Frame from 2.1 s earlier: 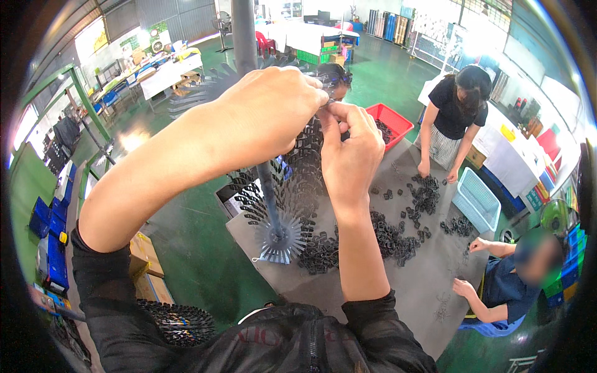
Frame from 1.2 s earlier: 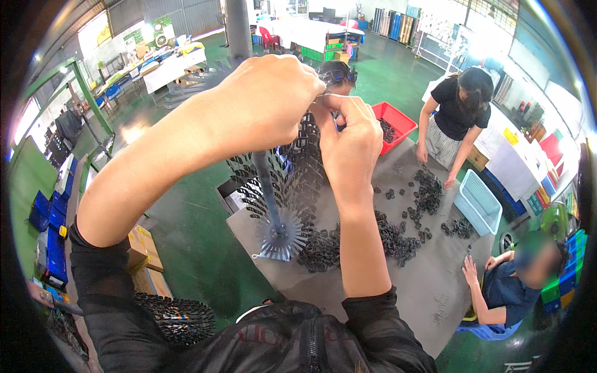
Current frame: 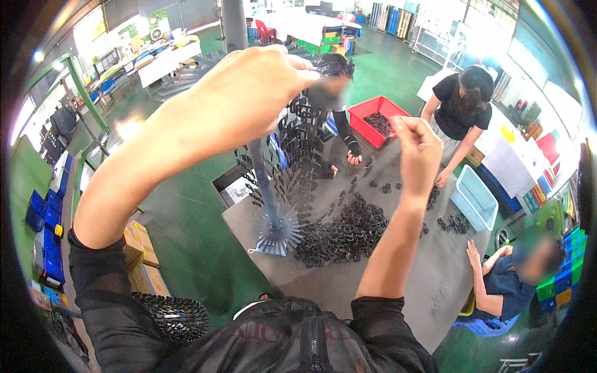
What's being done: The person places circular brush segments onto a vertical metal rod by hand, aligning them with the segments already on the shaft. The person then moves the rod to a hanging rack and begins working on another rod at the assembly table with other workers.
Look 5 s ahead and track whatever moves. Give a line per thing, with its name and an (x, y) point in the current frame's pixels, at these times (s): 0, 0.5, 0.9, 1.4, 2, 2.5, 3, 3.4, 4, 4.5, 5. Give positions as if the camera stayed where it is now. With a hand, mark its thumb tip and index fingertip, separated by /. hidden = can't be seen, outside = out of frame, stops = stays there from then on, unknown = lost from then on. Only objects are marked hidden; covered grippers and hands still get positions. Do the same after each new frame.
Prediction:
wire string of black buckles: hidden (318, 161) (371, 181) hidden hidden hidden hidden hidden hidden hidden hidden
wire string of black buckles: hidden hidden hidden hidden (310, 155) (371, 175) hidden hidden hidden hidden hidden
wire string of black buckles: hidden hidden hidden hidden hidden hidden (311, 154) (383, 172) hidden hidden hidden
wire string of black buckles: hidden hidden hidden hidden hidden hidden hidden hidden hidden (310, 157) (376, 181)
left hand: (272, 90)/(307, 75) (288, 107)/(318, 78) (262, 88)/(305, 70) (279, 93)/(310, 75) (281, 99)/(309, 65) (258, 84)/(297, 66) (276, 99)/(300, 72) (254, 93)/(299, 71) (265, 104)/(306, 77) (270, 100)/(308, 66) (264, 88)/(306, 70)
right hand: (393, 121)/(393, 121) (318, 101)/(326, 99) (406, 124)/(410, 124) (316, 96)/(323, 96) (324, 103)/(334, 96) (399, 122)/(404, 122) (309, 91)/(315, 90) (399, 124)/(408, 119) (340, 100)/(337, 103) (332, 106)/(342, 100) (409, 124)/(415, 122)

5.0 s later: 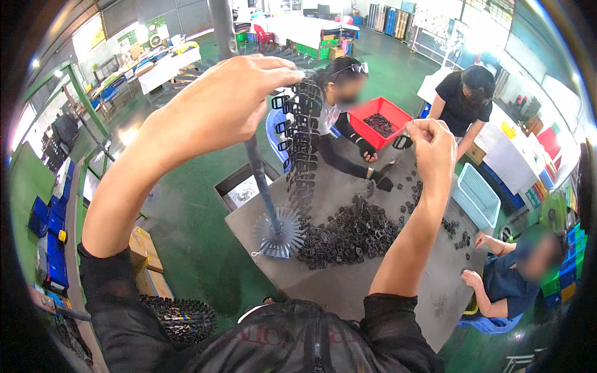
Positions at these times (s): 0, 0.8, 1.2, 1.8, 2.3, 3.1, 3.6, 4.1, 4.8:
wire string of black buckles: hidden hidden hidden hidden hidden hidden (306, 157) (323, 170) hidden
left hand: (260, 95)/(301, 76) (265, 98)/(300, 75) (277, 109)/(305, 73) (256, 95)/(298, 78) (270, 98)/(305, 75) (266, 93)/(297, 68) (254, 95)/(296, 74) (275, 113)/(327, 95) (249, 121)/(302, 86)
right hand: (406, 125)/(412, 123) (396, 116)/(402, 113) (311, 98)/(316, 98) (325, 104)/(330, 99) (322, 97)/(327, 101) (313, 89)/(321, 91) (313, 95)/(323, 91) (339, 112)/(342, 108) (325, 99)/(329, 93)

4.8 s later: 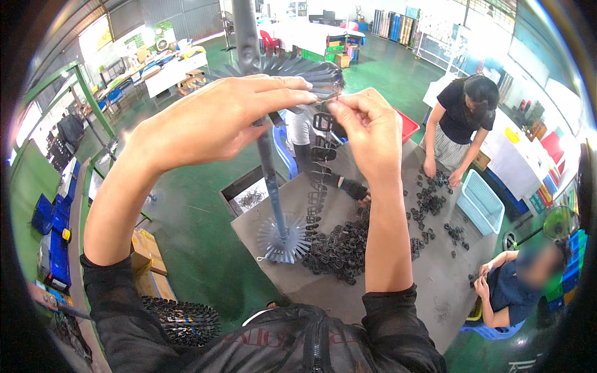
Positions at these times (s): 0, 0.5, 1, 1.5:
wire string of black buckles: (319, 175) (326, 173) (370, 185) hidden
left hand: (260, 128)/(312, 95) (283, 114)/(320, 90) (273, 108)/(314, 83) (268, 111)/(313, 86)
right hand: (333, 107)/(337, 102) (340, 106)/(340, 103) (416, 129)/(417, 126) (326, 103)/(333, 98)

